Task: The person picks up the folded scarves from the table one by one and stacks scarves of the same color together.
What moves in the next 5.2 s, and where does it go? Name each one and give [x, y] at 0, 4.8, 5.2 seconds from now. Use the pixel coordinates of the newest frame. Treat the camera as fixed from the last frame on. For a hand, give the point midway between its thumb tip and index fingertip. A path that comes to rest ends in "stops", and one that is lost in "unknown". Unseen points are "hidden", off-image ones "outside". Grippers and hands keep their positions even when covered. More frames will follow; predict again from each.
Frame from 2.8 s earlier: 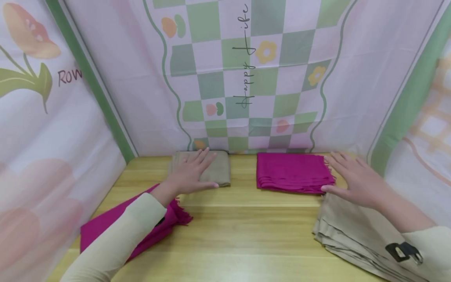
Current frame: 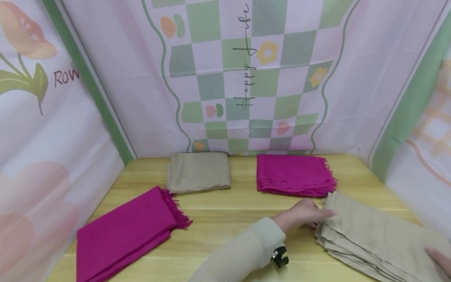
beige folded scarf with layered edges: [384, 240] [386, 223] [378, 220]
left hand: [335, 216] [343, 202] [338, 200]

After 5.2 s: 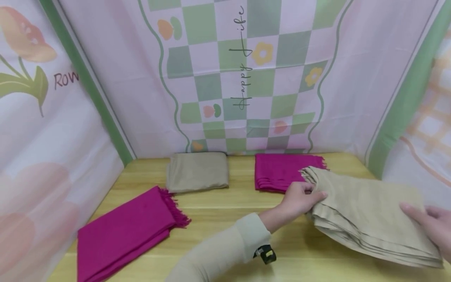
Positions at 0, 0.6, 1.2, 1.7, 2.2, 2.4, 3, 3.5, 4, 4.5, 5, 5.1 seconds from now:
beige folded scarf with layered edges: [371, 215] [354, 211] [336, 211] [325, 214] [317, 217] [315, 219] [310, 225] stops
left hand: [333, 197] [315, 198] [301, 202] [290, 206] [284, 211] [282, 214] [278, 218] [278, 220] [273, 222] [276, 227] stops

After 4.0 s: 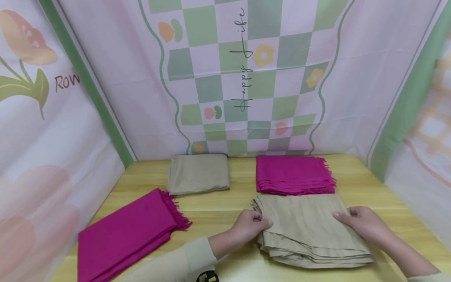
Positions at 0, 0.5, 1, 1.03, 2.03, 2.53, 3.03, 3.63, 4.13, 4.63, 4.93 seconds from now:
left hand: [275, 224] [277, 229] [276, 231] [276, 230] [275, 228] [272, 227] [267, 222] [264, 193] [250, 177] [225, 167] [211, 165]

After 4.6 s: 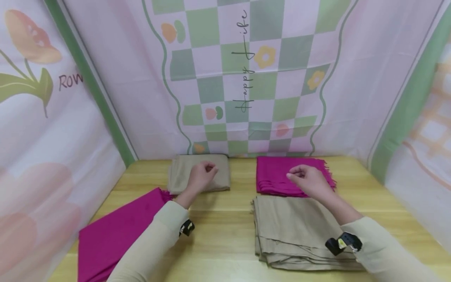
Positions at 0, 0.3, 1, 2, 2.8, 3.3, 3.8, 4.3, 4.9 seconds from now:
left hand: [226, 168] [211, 165] [184, 163] [184, 175] [188, 173] stops
right hand: [298, 174] [282, 173] [249, 171] [239, 181] [236, 180] [234, 178] stops

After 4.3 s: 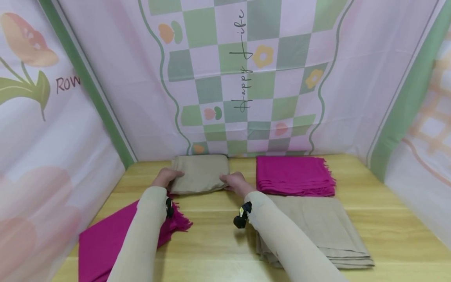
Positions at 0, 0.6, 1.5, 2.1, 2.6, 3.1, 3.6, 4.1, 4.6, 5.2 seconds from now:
smooth beige folded scarf: [199, 174] [200, 174] [200, 172] [199, 172] [198, 171] [200, 171] [204, 170] [211, 170] [221, 171] [235, 174]
left hand: [189, 175] [187, 175] [189, 170] [188, 164] [189, 163] [191, 162] [195, 160] [203, 159] [212, 160] [224, 165]
right hand: [231, 178] [232, 178] [231, 175] [231, 168] [230, 167] [232, 164] [237, 162] [244, 161] [256, 161] [271, 165]

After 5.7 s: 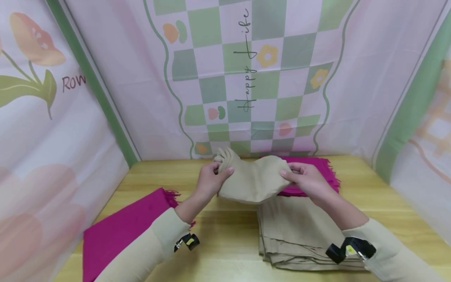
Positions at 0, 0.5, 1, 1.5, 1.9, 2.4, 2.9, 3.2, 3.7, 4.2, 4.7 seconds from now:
smooth beige folded scarf: [252, 179] [268, 182] [288, 187] [306, 197] [313, 205] [317, 214] [317, 218] [317, 219] [316, 222] [315, 224] [315, 226]
left hand: [241, 167] [253, 170] [270, 176] [286, 186] [292, 194] [295, 202] [294, 206] [292, 208] [288, 216] [284, 221] [285, 224]
right hand: [290, 168] [306, 171] [331, 178] [350, 191] [359, 200] [364, 208] [366, 213] [363, 217] [368, 227] [372, 238] [366, 243]

